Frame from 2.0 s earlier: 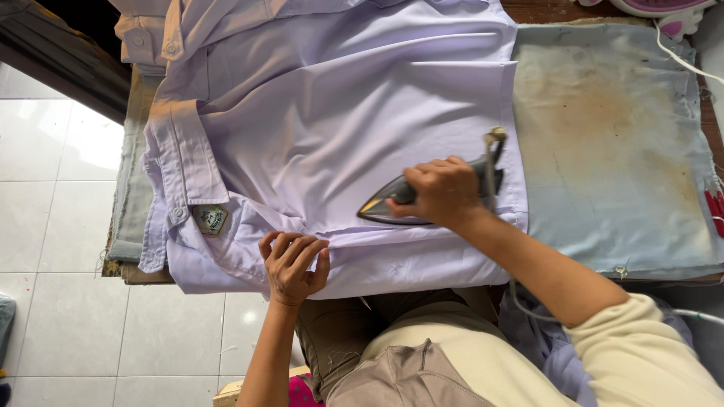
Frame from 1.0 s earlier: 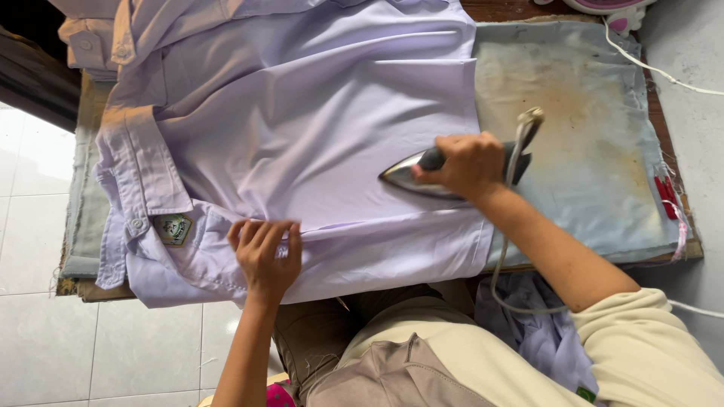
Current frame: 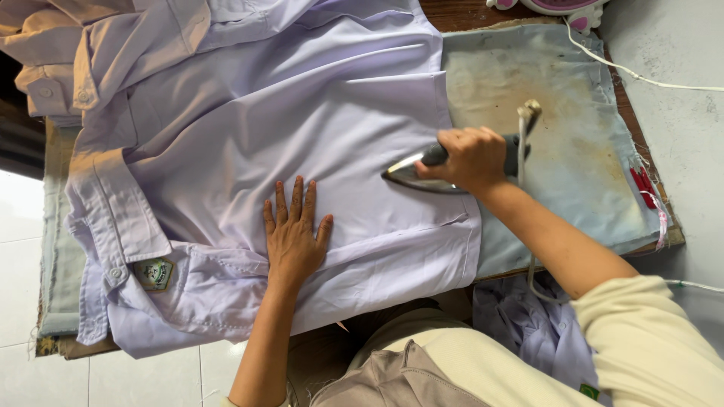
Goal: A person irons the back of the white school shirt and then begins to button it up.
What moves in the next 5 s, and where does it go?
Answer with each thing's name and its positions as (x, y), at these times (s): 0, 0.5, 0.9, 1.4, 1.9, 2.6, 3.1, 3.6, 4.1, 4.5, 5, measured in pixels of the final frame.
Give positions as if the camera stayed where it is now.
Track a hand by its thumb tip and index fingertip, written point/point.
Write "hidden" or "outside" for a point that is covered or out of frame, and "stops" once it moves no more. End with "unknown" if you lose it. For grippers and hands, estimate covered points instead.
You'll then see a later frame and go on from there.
grey electric iron: (455, 166) (428, 153) (406, 138) (384, 183) (378, 206) (402, 186) (470, 178) (411, 116) (556, 161) (588, 167) (588, 167)
white school shirt with green badge: (271, 170) (274, 170) (276, 170) (274, 169) (272, 169) (272, 172) (272, 170) (279, 171) stops
left hand: (331, 216)/(312, 185) (315, 211)/(297, 183) (304, 208)/(293, 185) (239, 216)/(241, 195) (222, 223)/(221, 204) (212, 232)/(210, 215) (214, 228)/(215, 212) (220, 222)/(226, 206) (183, 294)/(210, 246) (150, 274)/(186, 240) (27, 257)/(54, 248)
right hand: (414, 170)/(447, 150) (387, 170)/(416, 144) (368, 140)/(398, 123) (344, 199)/(371, 174) (339, 225)/(363, 197) (361, 200)/(387, 176) (429, 187)/(466, 170) (374, 121)/(405, 101) (513, 144)/(553, 148) (453, 291)/(430, 279) (484, 267)/(462, 274)

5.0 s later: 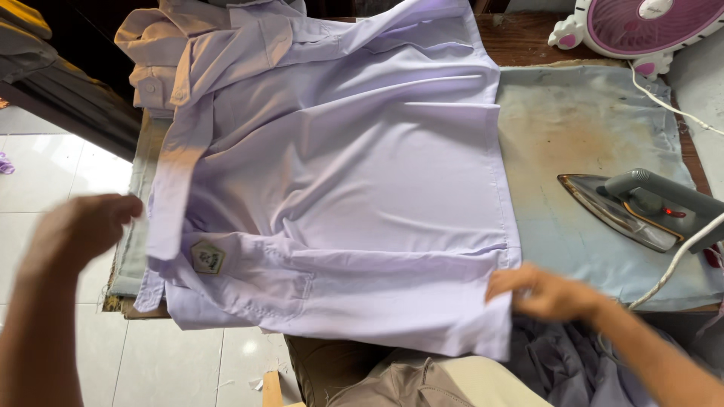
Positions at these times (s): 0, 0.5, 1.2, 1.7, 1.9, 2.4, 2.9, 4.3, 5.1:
white school shirt with green badge: (334, 175) (334, 143) (333, 143) (330, 145) (332, 143) (344, 167) (350, 176) (362, 155) (359, 141)
left hand: (114, 217)/(134, 213) (226, 222)/(219, 193) (194, 232)/(134, 232) (156, 278)/(154, 282) (154, 298)/(153, 293) (186, 309)/(178, 305) (197, 180)/(160, 185) (187, 129)/(191, 127) (196, 225)/(186, 238)
right hand: (518, 294)/(494, 298) (495, 128)/(496, 142) (508, 224)/(534, 197) (494, 259)/(488, 265) (540, 361)/(540, 361) (543, 275)/(567, 286) (507, 121)/(537, 114) (522, 142)/(535, 143) (542, 251)/(568, 267)

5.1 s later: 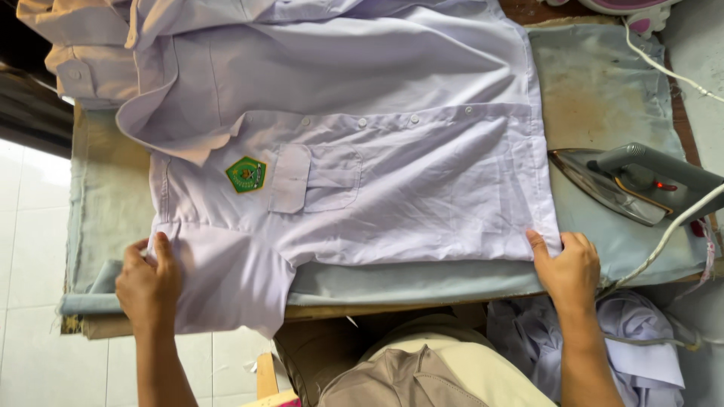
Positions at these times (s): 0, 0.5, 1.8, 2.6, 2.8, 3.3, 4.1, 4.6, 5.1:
white school shirt with green badge: (334, 124) (343, 139) (353, 126) (349, 132) (349, 134) (348, 134) (348, 128) (343, 128) (344, 121)
left hand: (156, 234)/(147, 248) (150, 265)/(149, 283) (166, 109)/(181, 126) (284, 293)/(297, 254) (276, 303)/(305, 257) (271, 316)/(307, 265) (163, 175)/(160, 187) (240, 142)/(230, 112) (236, 124)/(236, 118)
right hand: (532, 232)/(558, 246) (551, 253)/(573, 265) (485, 113)/(497, 115) (409, 122)/(412, 116) (414, 117)/(419, 121) (478, 351)/(471, 344) (555, 227)/(568, 251) (539, 143)/(531, 127) (526, 110)/(527, 108)

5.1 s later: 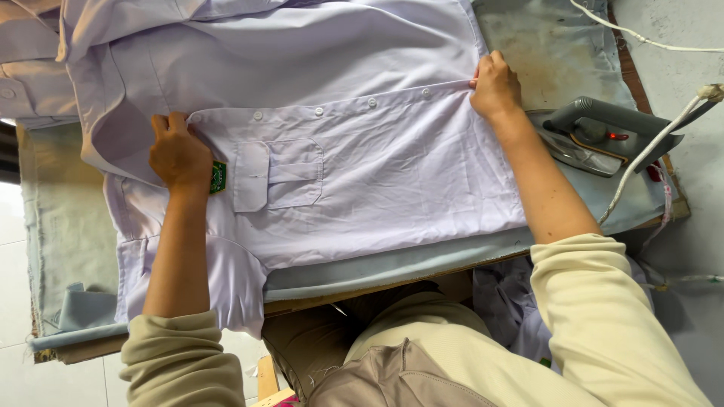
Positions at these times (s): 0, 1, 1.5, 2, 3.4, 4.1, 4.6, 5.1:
grey electric iron: (593, 136) (590, 140) (484, 178) (468, 109) (481, 104) (496, 102) (499, 116) (496, 134)
white school shirt with green badge: (300, 115) (285, 110) stops
left hand: (187, 131)/(186, 126) (308, 210)/(276, 168) (304, 155)/(284, 121) (278, 119)/(263, 118) (264, 112)/(260, 110) (264, 109)/(255, 114) stops
right hand: (478, 83)/(479, 81) (550, 117)/(600, 116) (455, 145)/(498, 155) (441, 71)/(479, 76) (459, 57)/(497, 69) (471, 65)/(513, 72) (458, 92)/(505, 91) (454, 129)/(503, 122)

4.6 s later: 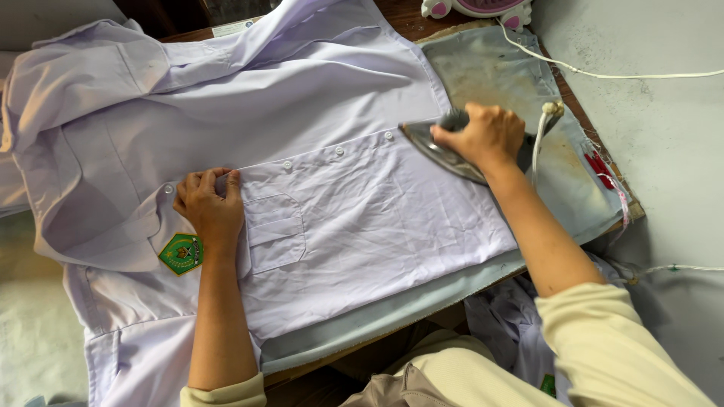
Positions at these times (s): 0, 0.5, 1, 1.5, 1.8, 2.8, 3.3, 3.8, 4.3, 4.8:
grey electric iron: (466, 149) (467, 167) (398, 172) (378, 162) (381, 159) (334, 186) (333, 185) (340, 205) (420, 186) (475, 213)
left hand: (236, 170)/(229, 177) (235, 170)/(228, 177) (234, 170)/(226, 175) (233, 169)/(227, 175) (234, 169)/(228, 175) (232, 169)/(227, 173) (232, 169)/(227, 172) (231, 169)/(227, 172) (233, 171)/(227, 174) (228, 205)/(206, 189)
right hand: (426, 133)/(468, 127) (428, 168)/(472, 156) (363, 153)/(404, 149) (348, 136)/(385, 132) (350, 135)/(387, 131) (305, 160)/(335, 153) (305, 159)/(335, 152) (312, 178)/(345, 172) (378, 174)/(422, 165) (448, 224)/(478, 204)

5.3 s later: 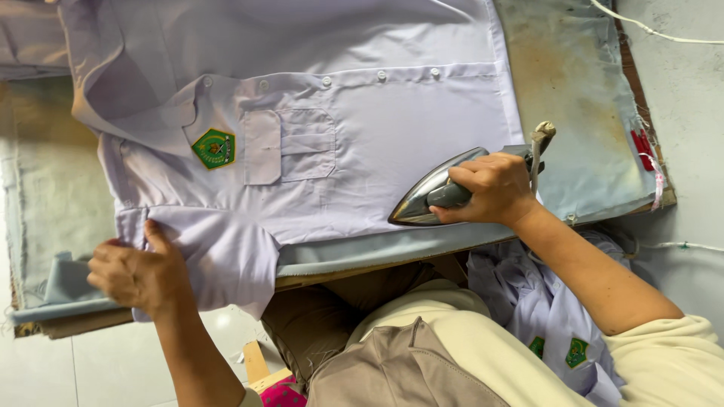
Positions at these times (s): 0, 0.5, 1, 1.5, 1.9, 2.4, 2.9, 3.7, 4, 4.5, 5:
grey electric iron: (459, 190) (394, 207) (379, 215) (343, 222) (360, 223) (363, 224) (416, 205) (533, 187) (527, 184) (489, 188) (511, 170)
left hand: (145, 220)/(120, 245) (129, 226)/(99, 232) (261, 262)/(260, 256) (255, 264)/(255, 259) (258, 267)/(255, 263) (258, 268)/(254, 267) (252, 270)/(253, 270) (292, 207)/(288, 203) (290, 208)/(286, 206) (282, 208)/(279, 207) (265, 205)/(250, 203)
right hand: (431, 202)/(473, 189) (361, 217)/(404, 206) (348, 233)/(375, 203) (303, 237)/(335, 212) (323, 239)/(357, 215) (327, 241)/(360, 217) (376, 215)/(412, 200) (497, 198)/(538, 183) (489, 193)/(531, 179) (450, 203)/(486, 180) (476, 180)/(515, 164)

